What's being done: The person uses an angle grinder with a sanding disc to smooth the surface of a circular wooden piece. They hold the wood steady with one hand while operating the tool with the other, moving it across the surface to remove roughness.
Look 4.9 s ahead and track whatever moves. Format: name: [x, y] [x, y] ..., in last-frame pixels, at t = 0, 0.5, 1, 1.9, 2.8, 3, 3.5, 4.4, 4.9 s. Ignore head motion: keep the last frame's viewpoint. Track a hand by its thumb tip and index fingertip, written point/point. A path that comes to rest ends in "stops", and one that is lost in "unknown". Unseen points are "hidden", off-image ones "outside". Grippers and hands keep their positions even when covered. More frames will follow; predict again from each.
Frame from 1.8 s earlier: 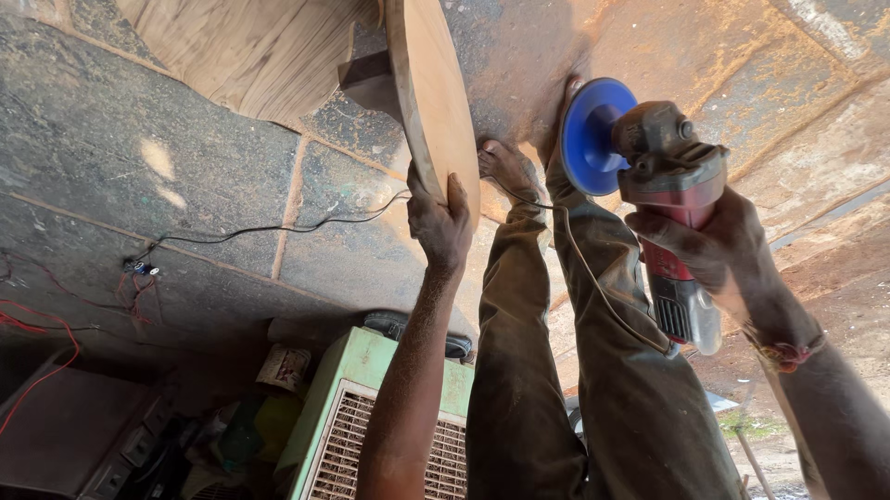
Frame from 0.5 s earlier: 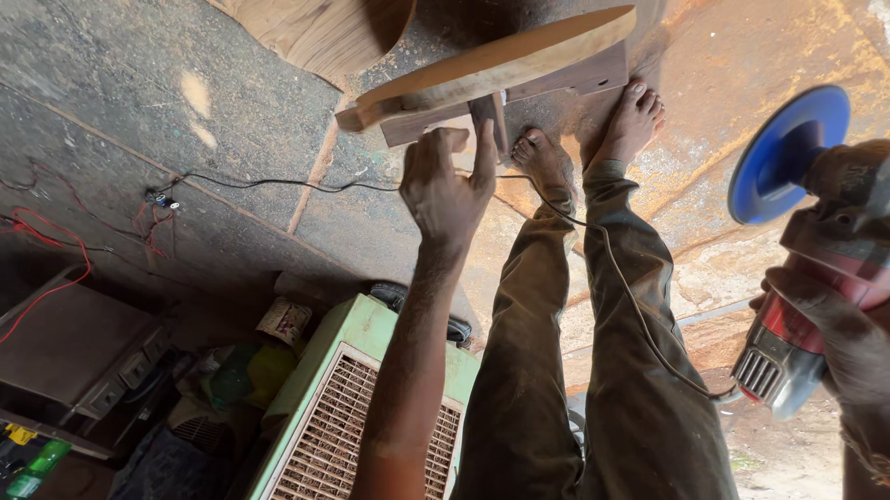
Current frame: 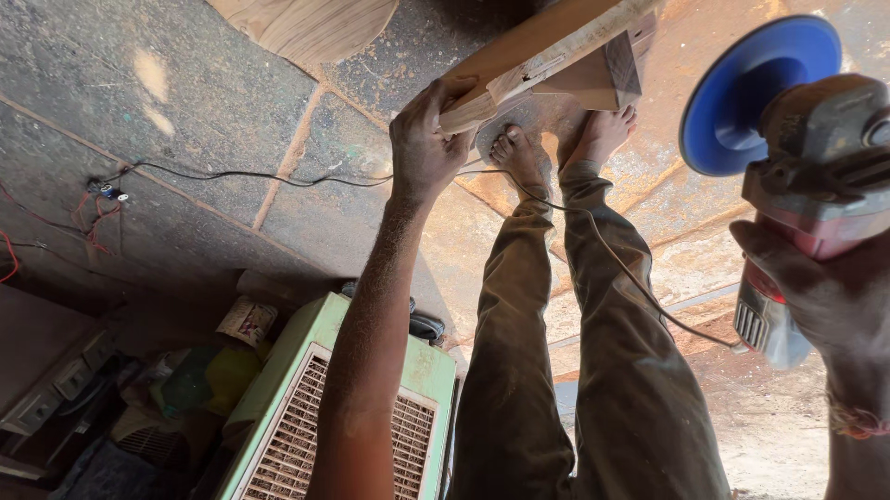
red angle grinder with blue sanding disc: [814, 194] [623, 136] [675, 122] [714, 125] [713, 113] [713, 128] [656, 137] [673, 125] [725, 140]
round wooden piece with attached base: [542, 56] [489, 81] [494, 83] [504, 86] [506, 86] [501, 94] [504, 83] [498, 85] [509, 93]
left hand: [478, 114]/[466, 87] [477, 134]/[469, 101] [472, 133]/[466, 102] [463, 166]/[457, 122] [449, 166]/[442, 129] [446, 167]/[439, 131] [443, 167]/[436, 129] [433, 170]/[429, 139] [445, 168]/[432, 117]
right hand: [742, 228]/[762, 223] [604, 179]/[650, 107] [623, 162]/[686, 108] [664, 169]/[708, 114] [667, 152]/[701, 114] [661, 166]/[700, 118] [621, 175]/[662, 111] [637, 176]/[684, 100] [674, 179]/[704, 142]

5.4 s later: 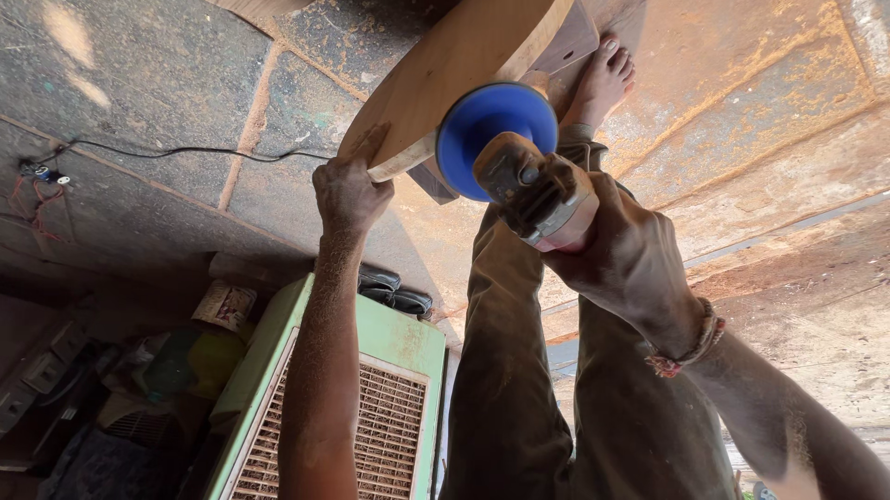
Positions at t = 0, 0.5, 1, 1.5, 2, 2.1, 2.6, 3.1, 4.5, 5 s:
red angle grinder with blue sanding disc: [545, 199] [639, 125] [570, 190] [653, 99] [578, 154] [553, 165] [691, 72] [754, 112] [753, 109] [643, 164]
round wooden piece with attached base: [452, 76] [452, 86] [452, 76] [446, 77] [443, 71] [443, 68] [457, 70] [465, 72] [494, 62] [488, 56]
left hand: [386, 173]/[378, 128] [385, 170]/[382, 128] [377, 164]/[371, 121] [377, 159]/[370, 118] [375, 163]/[369, 120] [375, 163]/[369, 120] [376, 160]/[367, 115] [441, 149]/[432, 107] [440, 132]/[439, 90] [430, 132]/[431, 96]
right hand: [540, 241]/[574, 180] [605, 167]/[646, 103] [560, 234]/[586, 165] [617, 148]/[647, 87] [569, 216]/[595, 145] [556, 218]/[576, 149] [650, 120]/[673, 89] [696, 161]/[726, 136] [687, 159]/[726, 123] [610, 213]/[659, 125]

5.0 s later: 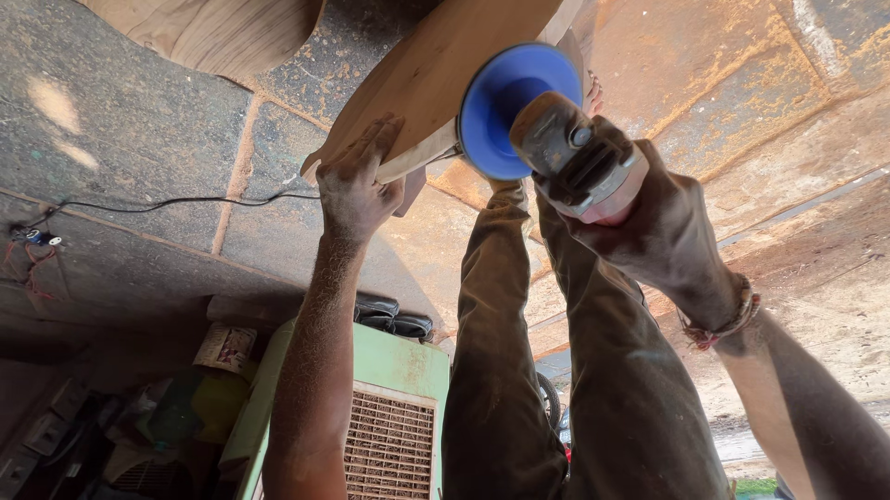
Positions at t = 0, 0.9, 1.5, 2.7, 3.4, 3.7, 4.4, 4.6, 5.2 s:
red angle grinder with blue sanding disc: [587, 169] [562, 186] [719, 111] [653, 108] [658, 91] [563, 172] [678, 61] [694, 82] [759, 141]
round wooden piece with attached base: [442, 81] [447, 67] [438, 79] [431, 80] [433, 72] [435, 68] [445, 58] [435, 76] [497, 48]
left hand: [396, 155]/[392, 121] [387, 152]/[387, 117] [406, 149]/[383, 98] [396, 139]/[382, 108] [394, 141]/[381, 105] [392, 140]/[380, 109] [378, 141]/[360, 94] [422, 157]/[417, 100] [433, 138]/[439, 90]
right hand: [564, 217]/[596, 133] [557, 233]/[588, 157] [661, 168]/[702, 116] [614, 158]/[641, 111] [615, 138]/[638, 96] [558, 218]/[583, 138] [663, 97]/[656, 77] [667, 118]/[667, 93] [700, 196]/[737, 153]

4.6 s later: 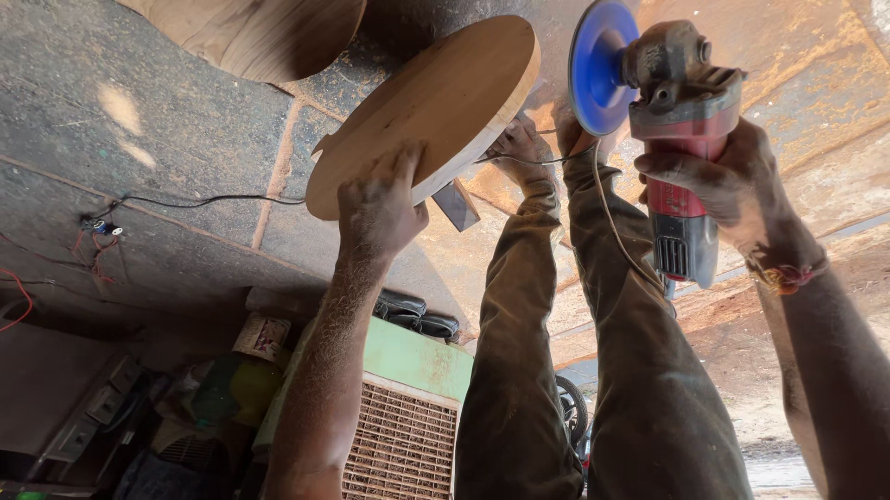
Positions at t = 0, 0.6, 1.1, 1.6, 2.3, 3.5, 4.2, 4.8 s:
red angle grinder with blue sanding disc: [681, 125] [740, 195] [564, 231] [713, 125] [645, 179] [711, 122] [795, 161] [778, 235]
round wooden piece with attached base: [424, 114] [482, 88] [473, 94] [477, 102] [472, 99] [482, 98] [497, 102] [478, 116]
left hand: [413, 190]/[405, 138] [422, 173]/[424, 130] [418, 173]/[423, 136] [418, 176]/[422, 137] [408, 173]/[414, 135] [419, 178]/[414, 144] [518, 162]/[514, 108] [426, 191]/[422, 152]
right hand: [652, 162]/[656, 134] [679, 247]/[719, 205] [561, 274]/[595, 209] [667, 181]/[688, 142] [613, 234]/[665, 163] [671, 163]/[689, 126] [743, 197]/[758, 168] [706, 283]/[752, 234]

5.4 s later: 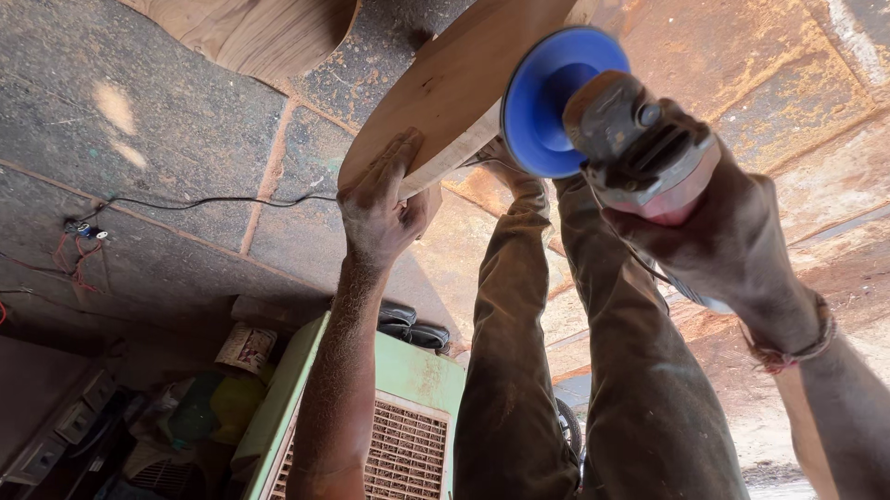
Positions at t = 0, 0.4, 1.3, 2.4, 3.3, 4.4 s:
red angle grinder with blue sanding disc: [647, 160] [662, 147] [713, 113] [698, 113] [611, 147] [632, 101]
round wooden piece with attached base: [462, 86] [454, 88] [463, 93] [421, 102] stops
left hand: [415, 170]/[411, 132] [416, 174]/[411, 139] [406, 182]/[400, 149] [384, 182]/[361, 146] [388, 169]/[373, 142] [379, 173]/[366, 145]
right hand: [614, 215]/[662, 133] [618, 211]/[658, 144] [659, 171]/[689, 126] [642, 184]/[671, 133] [582, 203]/[611, 139] [612, 152]/[611, 118]

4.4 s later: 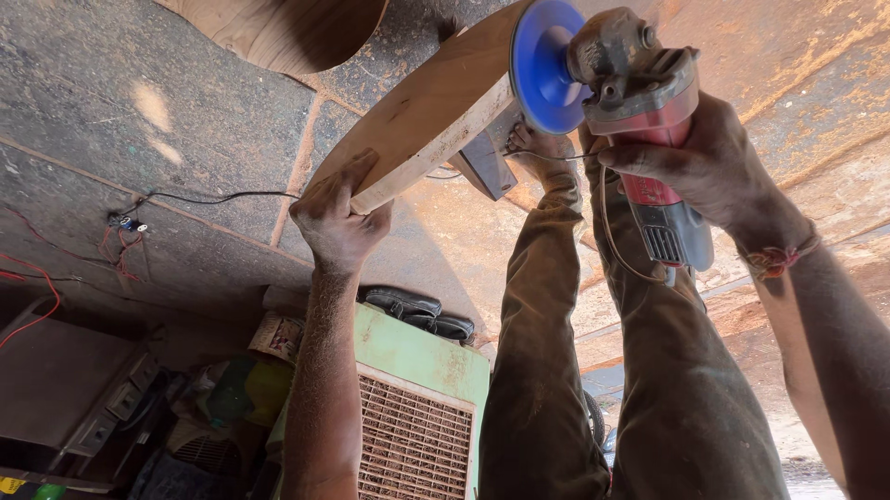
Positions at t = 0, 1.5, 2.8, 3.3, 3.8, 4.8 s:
red angle grinder with blue sanding disc: [640, 111] [707, 125] [657, 168] [754, 89] [645, 174] [676, 117]
round wooden piece with attached base: [424, 108] [429, 122] [497, 72] [506, 71] [504, 60] [509, 49]
left hand: [382, 180]/[368, 154] [386, 191]/[375, 168] [455, 147]/[452, 104] [459, 138]/[455, 98] [446, 133]/[443, 97] [441, 131]/[443, 91]
right hand: [618, 164]/[618, 127] [687, 169]/[684, 141] [630, 213]/[673, 145] [706, 127]/[723, 92] [640, 216]/[674, 147] [669, 182]/[704, 100]

